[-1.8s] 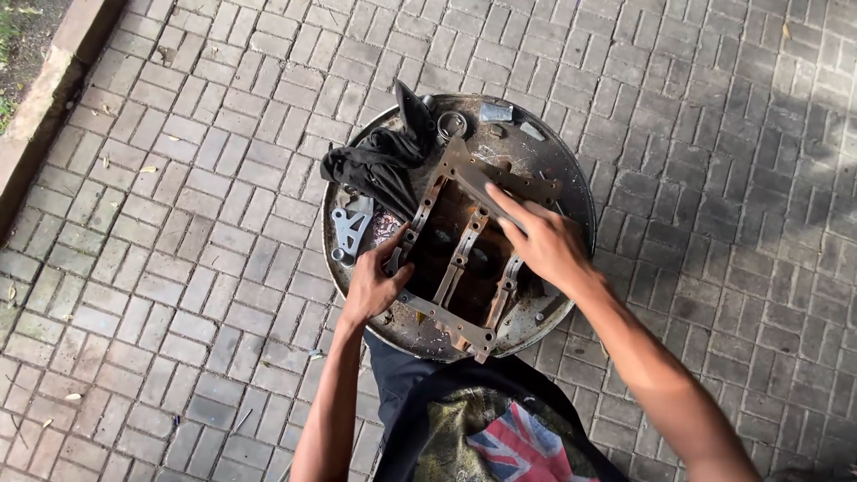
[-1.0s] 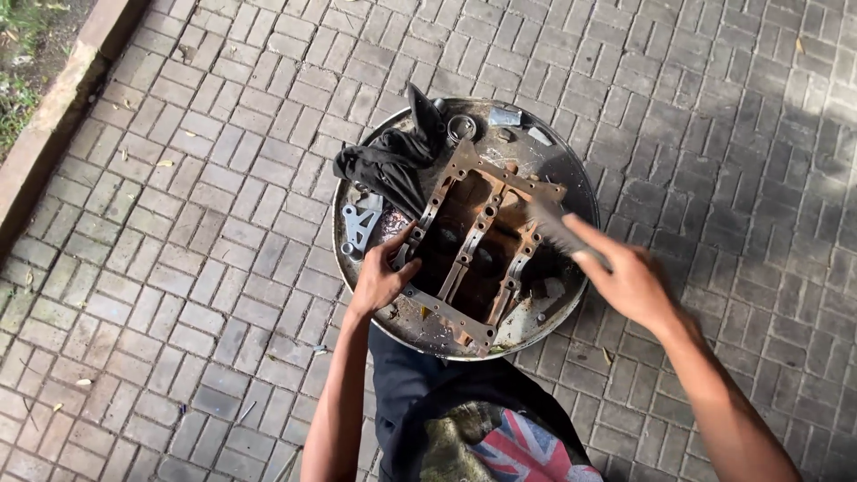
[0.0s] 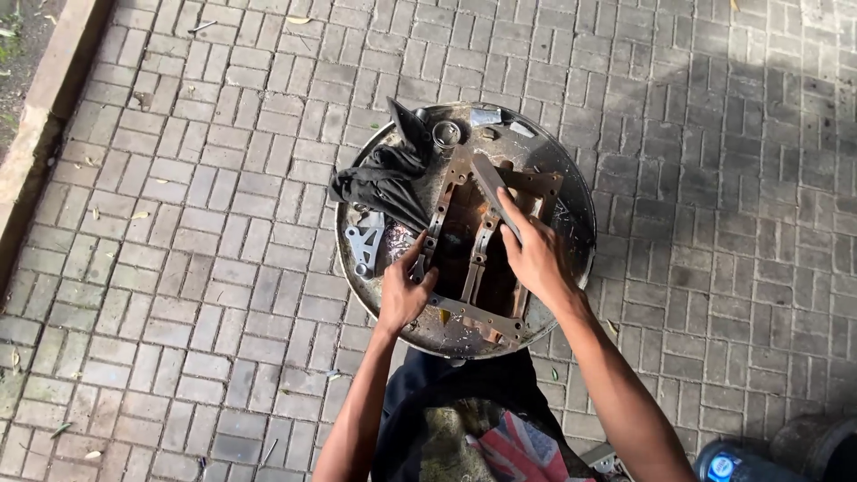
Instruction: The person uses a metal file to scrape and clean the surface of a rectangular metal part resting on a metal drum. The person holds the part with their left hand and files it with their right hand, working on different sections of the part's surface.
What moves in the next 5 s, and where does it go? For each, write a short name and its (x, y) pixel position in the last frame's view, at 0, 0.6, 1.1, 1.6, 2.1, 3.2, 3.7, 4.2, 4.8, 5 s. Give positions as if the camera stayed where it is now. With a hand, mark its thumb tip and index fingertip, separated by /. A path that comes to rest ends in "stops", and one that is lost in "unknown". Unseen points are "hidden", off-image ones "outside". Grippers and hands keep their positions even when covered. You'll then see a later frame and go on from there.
wire brush with grey handle: (497, 194) (503, 187) (495, 175) (490, 169) (515, 185) (505, 196) (503, 196) (501, 189) (521, 190) (549, 197)
left hand: (441, 277)/(432, 231) (440, 280)/(433, 230) (437, 276)/(431, 227) (440, 274)/(431, 226) (439, 274)/(431, 227) (441, 275)/(434, 228) (442, 276)/(436, 230) (441, 276)/(433, 230) (442, 263)/(430, 234) (448, 265)/(428, 253)
right hand: (504, 234)/(495, 196) (510, 224)/(498, 184) (503, 215)/(495, 175) (496, 211)/(488, 171) (522, 224)/(522, 183) (523, 233)/(508, 194) (517, 234)/(507, 197) (518, 227)/(507, 188) (542, 222)/(521, 185) (586, 218)/(558, 191)

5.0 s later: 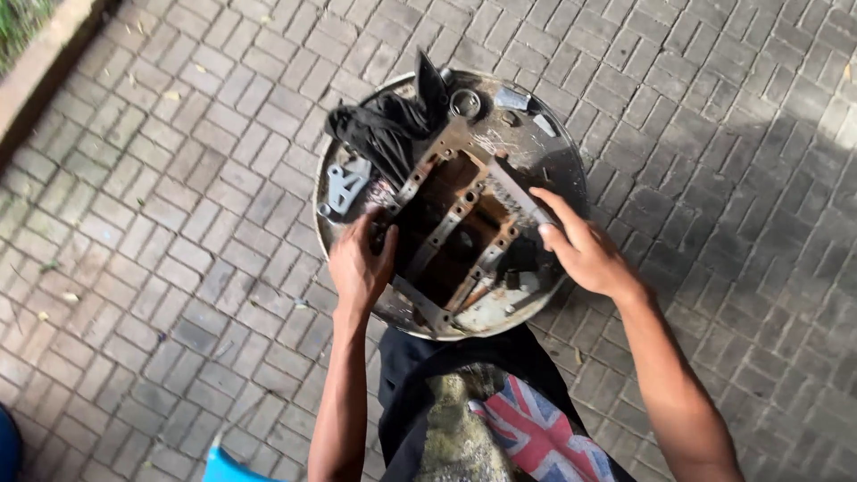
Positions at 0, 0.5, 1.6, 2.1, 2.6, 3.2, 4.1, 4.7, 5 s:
wire brush with grey handle: (520, 195) (466, 173) (495, 199) (500, 190) (496, 187) (474, 181) (506, 171) (481, 176) (477, 176)
rusty rectangular metal engine part: (454, 221) (452, 228) (443, 235) (448, 230) stops
left hand: (396, 230)/(383, 211) (405, 236)/(380, 208) (392, 246)/(379, 212) (396, 241)/(380, 211) stops
right hand: (548, 229)/(532, 193) (500, 204)/(467, 173) (527, 230)/(499, 198) (538, 216)/(504, 187) (531, 211)/(492, 184) (510, 204)/(472, 177) (538, 180)/(497, 167) (506, 189)/(473, 175) (509, 191)/(473, 175)

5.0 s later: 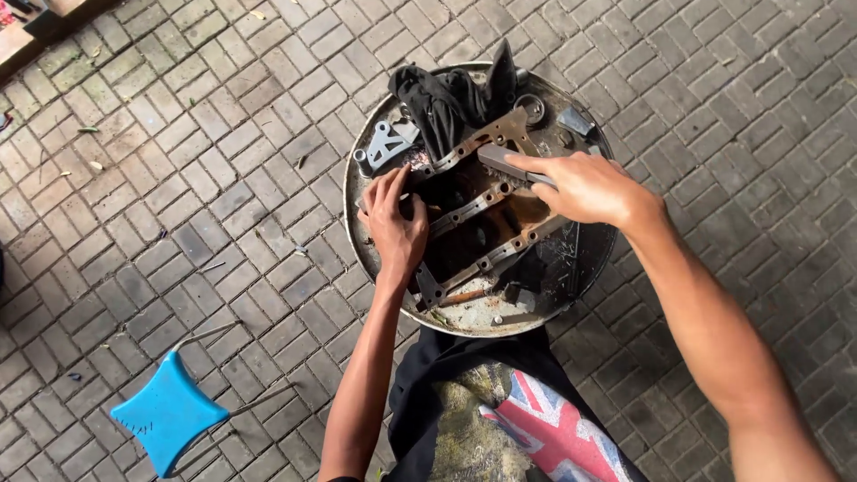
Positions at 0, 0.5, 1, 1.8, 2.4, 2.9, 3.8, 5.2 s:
wire brush with grey handle: (514, 166) (577, 202) (534, 175) (533, 169) (550, 165) (512, 160) (534, 158) (557, 159)
right hand: (540, 191)/(511, 165) (601, 229)/(584, 192) (559, 211)/(534, 181) (564, 193)/(537, 167) (590, 182)/(556, 166) (549, 172)/(514, 159) (576, 166)/(535, 152) (607, 164)/(565, 158)

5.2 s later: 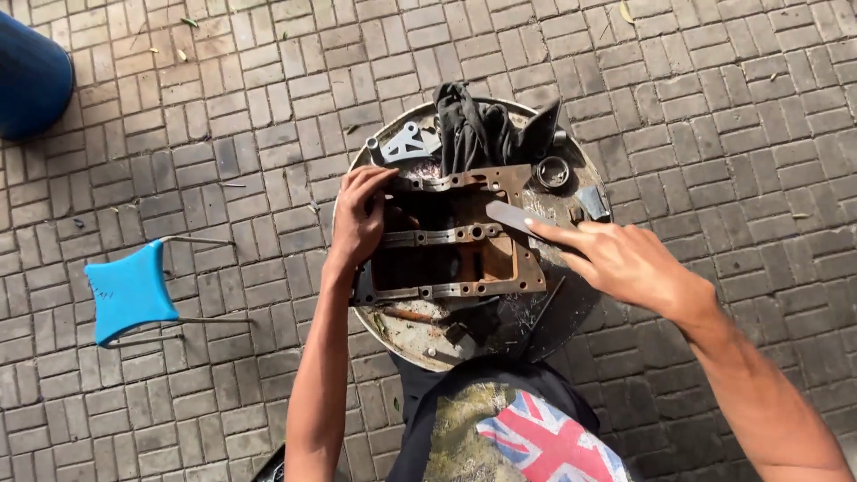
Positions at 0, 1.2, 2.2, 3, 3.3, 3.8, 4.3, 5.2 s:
wire brush with grey handle: (526, 225) (520, 219) (509, 212) (517, 209) (512, 220) (495, 220) (501, 219) (483, 217)
right hand: (568, 252)/(536, 227) (558, 246)/(527, 219) (545, 243)/(517, 214) (549, 242)/(524, 206) (542, 254)/(515, 221) (518, 252)/(491, 213) (532, 252)/(501, 215) (512, 250)/(486, 220)

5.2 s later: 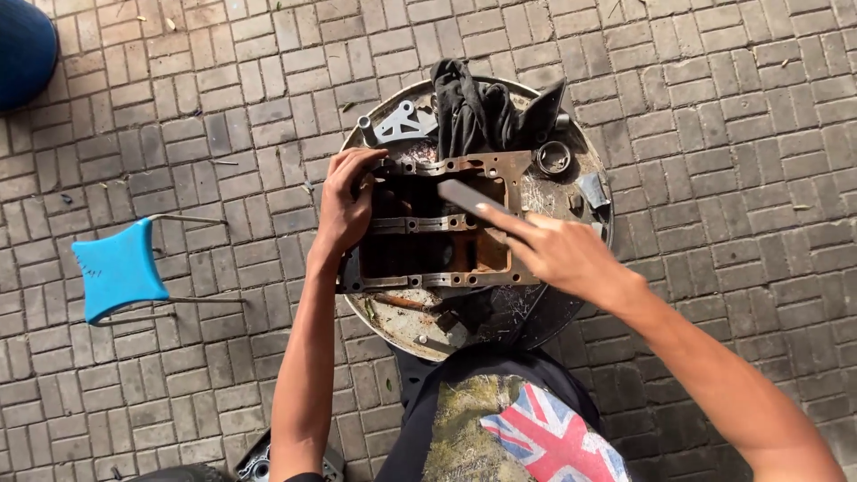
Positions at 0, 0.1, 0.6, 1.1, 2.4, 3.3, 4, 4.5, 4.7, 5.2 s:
wire brush with grey handle: (477, 205) (519, 212) (533, 226) (497, 211) (487, 223) (490, 215) (481, 203) (485, 218) (474, 206) (512, 225)
right hand: (506, 241)/(480, 208) (550, 246)/(525, 213) (565, 264)/(536, 227) (530, 242)/(504, 205) (507, 264)/(498, 218) (520, 240)/(507, 208) (506, 226)/(489, 196) (512, 247)/(503, 222) (493, 242)/(486, 203) (525, 266)/(522, 222)

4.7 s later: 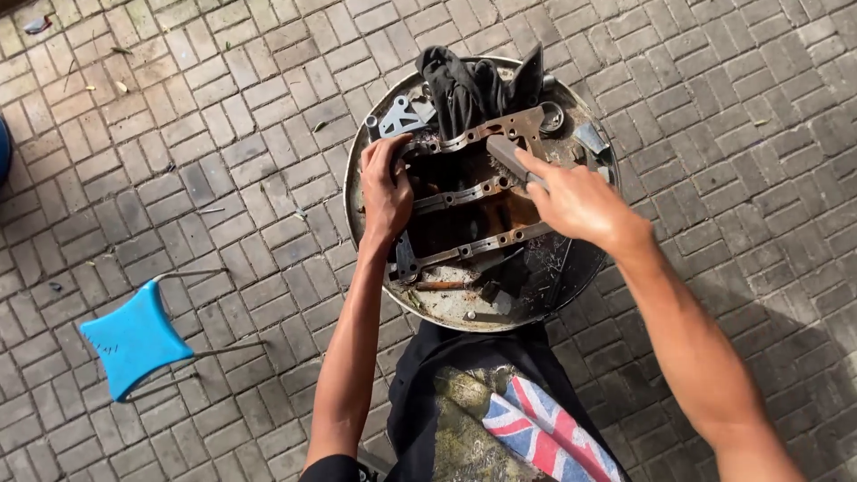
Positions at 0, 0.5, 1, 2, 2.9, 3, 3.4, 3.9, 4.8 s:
wire brush with grey handle: (516, 163) (563, 166) (517, 175) (533, 209) (534, 209) (519, 174) (521, 187) (594, 226) (507, 156)
right hand: (543, 189)/(524, 160) (587, 198)/(567, 164) (530, 214)/(522, 170) (544, 246)/(540, 207) (543, 247)/(541, 206) (527, 207)/(527, 167) (531, 225)/(529, 183) (608, 261)/(611, 220) (521, 188)/(517, 167)

